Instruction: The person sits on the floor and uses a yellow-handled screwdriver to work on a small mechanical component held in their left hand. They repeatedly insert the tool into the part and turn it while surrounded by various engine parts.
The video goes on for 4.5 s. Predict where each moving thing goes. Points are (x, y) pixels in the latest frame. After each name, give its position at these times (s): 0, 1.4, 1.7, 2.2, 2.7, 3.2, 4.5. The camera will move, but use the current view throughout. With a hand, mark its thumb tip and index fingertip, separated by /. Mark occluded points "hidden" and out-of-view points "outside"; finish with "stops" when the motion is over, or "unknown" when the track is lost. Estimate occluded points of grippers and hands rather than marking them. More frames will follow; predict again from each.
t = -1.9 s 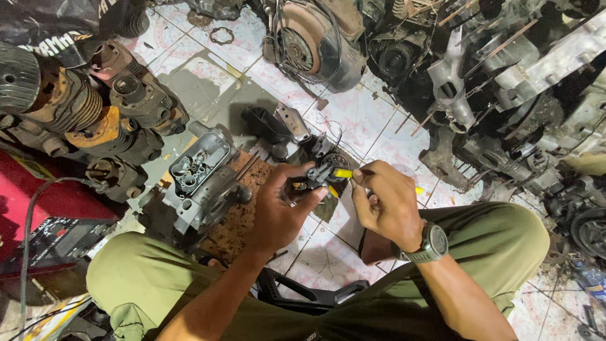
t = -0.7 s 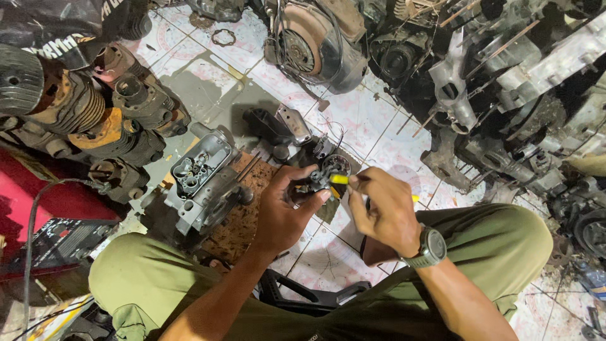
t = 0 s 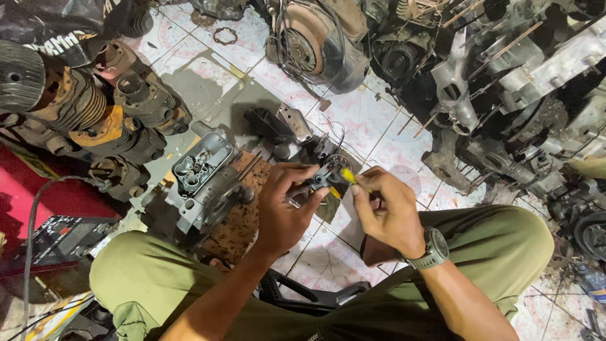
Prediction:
small grey metal engine component: (320, 178) (327, 179) (327, 179) (325, 183) (322, 188) (320, 190) (318, 191)
yellow-handled tool: (349, 176) (356, 173) (354, 178) (351, 184) (341, 192) (336, 197) (330, 198)
left hand: (327, 188)/(316, 167) (327, 190)/(323, 167) (325, 190)/(326, 168) (311, 175)/(326, 159) (307, 176)/(329, 169) (307, 173)/(329, 176) (305, 175)/(320, 176)
right hand: (355, 187)/(359, 188) (365, 177)/(365, 177) (366, 182)/(367, 186) (363, 188)/(361, 192) (355, 195)/(359, 202) (351, 205)/(360, 215) (345, 205)/(360, 221)

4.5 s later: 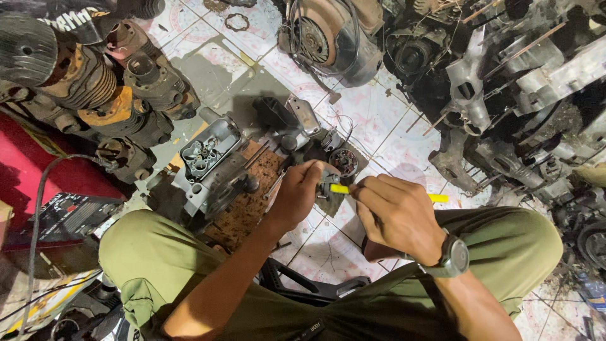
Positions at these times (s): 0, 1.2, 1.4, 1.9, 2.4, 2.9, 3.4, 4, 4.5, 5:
small grey metal engine component: (327, 184) (327, 183) (327, 183) (329, 183) (328, 184) (331, 183) (330, 179) (339, 175) stops
yellow-handled tool: (342, 189) (347, 188) (342, 191) (345, 193) (342, 196) (372, 177) (363, 175) (372, 174) (378, 167) (364, 170)
left hand: (315, 167)/(329, 168) (318, 165)/(336, 168) (316, 162)/(329, 161) (320, 164)/(326, 160) (317, 161)/(322, 154) (322, 166)/(340, 168) (320, 164)/(339, 166) (336, 175)/(349, 155) (341, 178)/(341, 161) (344, 183)/(335, 172)
right hand: (357, 198)/(371, 214) (365, 195)/(368, 205) (358, 198)/(367, 214) (359, 200)/(373, 216) (358, 203)/(370, 217) (382, 184)/(383, 188) (373, 183)/(376, 180) (381, 180)/(381, 172) (380, 181)/(388, 178) (369, 188)/(375, 194)

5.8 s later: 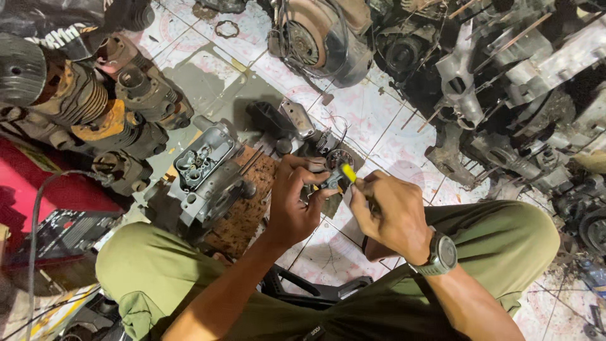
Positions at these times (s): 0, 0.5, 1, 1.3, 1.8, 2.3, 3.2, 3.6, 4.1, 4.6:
yellow-handled tool: (350, 174) (357, 172) (360, 166) (357, 169) (359, 166) (351, 173) (368, 166) (359, 167) (359, 168) (353, 173)
left hand: (333, 187)/(326, 180) (333, 186)/(324, 180) (334, 186)/(323, 182) (332, 186)/(323, 181) (335, 187)/(324, 182) (333, 181)/(326, 173) (337, 186)/(332, 163) (336, 191)/(324, 166) (339, 194)/(329, 166) (346, 199)/(329, 175)
right hand: (356, 189)/(362, 198) (363, 188)/(369, 198) (366, 180)/(370, 190) (363, 186)/(370, 194) (366, 180)/(370, 189) (357, 189)/(364, 195) (371, 176)/(373, 168) (365, 175)/(367, 172) (365, 178)/(366, 180) (361, 174)/(363, 183)

